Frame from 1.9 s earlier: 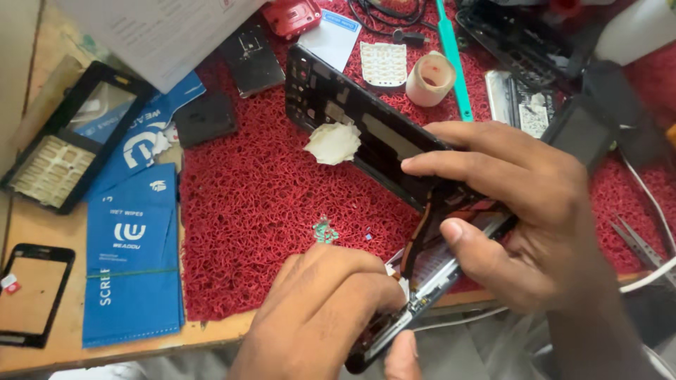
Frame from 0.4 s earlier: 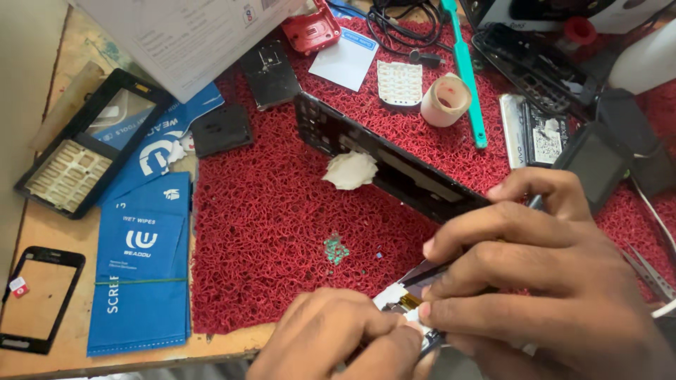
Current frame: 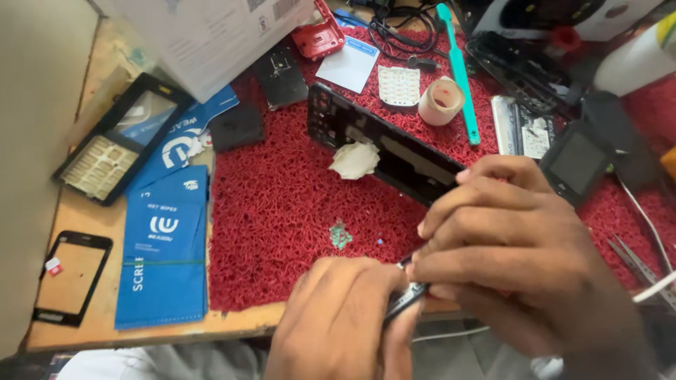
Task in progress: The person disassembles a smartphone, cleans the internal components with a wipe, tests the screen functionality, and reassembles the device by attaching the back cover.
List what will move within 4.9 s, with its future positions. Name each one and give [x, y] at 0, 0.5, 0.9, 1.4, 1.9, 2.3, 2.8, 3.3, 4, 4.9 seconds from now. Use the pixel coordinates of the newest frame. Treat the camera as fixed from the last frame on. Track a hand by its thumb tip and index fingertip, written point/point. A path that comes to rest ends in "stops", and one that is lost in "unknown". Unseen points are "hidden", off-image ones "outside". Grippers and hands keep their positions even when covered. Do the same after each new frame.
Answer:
smartphone screen assembly: [423, 277] [427, 244] [435, 222] [374, 181] [415, 181] [420, 215] [433, 289] [444, 311] [446, 303] [434, 237]
black smartphone back cover: [389, 150] [399, 154] [392, 149] [369, 131] [418, 156] [419, 187] [420, 227] [421, 251] [420, 246] [429, 210]
left hand: [409, 307]/[396, 281] [394, 277]/[386, 265] [388, 266]/[382, 264] [376, 180]/[367, 176] [372, 211]/[370, 203] [387, 239]/[388, 224] [386, 304]/[394, 281] [394, 336]/[399, 308] [395, 322]/[400, 296] [408, 255]/[397, 233]
right hand: [426, 300]/[419, 274] [479, 246]/[457, 208] [472, 196]/[468, 150] [398, 131]/[394, 115] [425, 157]/[417, 144] [441, 213]/[423, 175] [458, 255]/[447, 217] [476, 307]/[456, 236] [495, 278]/[463, 228] [461, 195]/[459, 187]

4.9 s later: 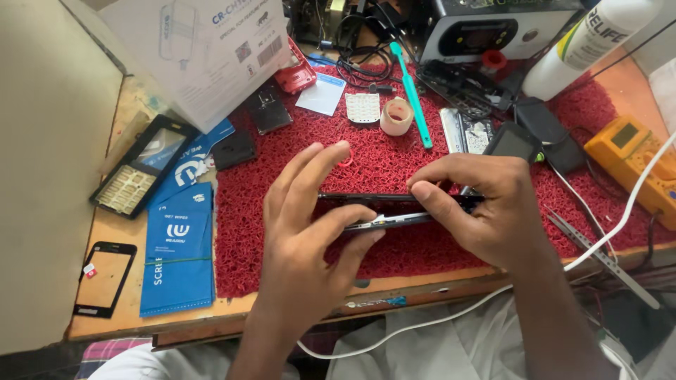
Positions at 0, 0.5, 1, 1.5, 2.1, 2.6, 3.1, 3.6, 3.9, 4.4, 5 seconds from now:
smartphone screen assembly: [399, 221] [397, 219] [381, 217] [397, 212] [392, 212] [387, 213] [381, 216] [398, 213] [408, 203] [387, 199] [398, 197]
black smartphone back cover: [393, 198] [393, 204] [382, 199] [394, 198] [382, 193] [387, 194] [392, 195] [397, 196] [410, 186] [393, 171] [400, 173]
left hand: [379, 236]/[366, 217] [378, 234]/[366, 217] [383, 229]/[373, 211] [386, 226]/[375, 211] [393, 224]/[380, 206] [391, 224]/[380, 204] [391, 226]/[379, 208] [389, 223]/[376, 205] [385, 213]/[371, 198] [359, 206]/[351, 190] [366, 205]/[356, 193]
right hand: [419, 184]/[419, 180] [426, 227]/[425, 199] [392, 229]/[394, 210] [415, 211]/[406, 203] [416, 205]/[404, 206] [424, 203]/[429, 209] [417, 204]/[431, 204] [431, 206]/[417, 182] [499, 184]/[498, 152] [456, 335]/[450, 307] [274, 314]/[270, 301]

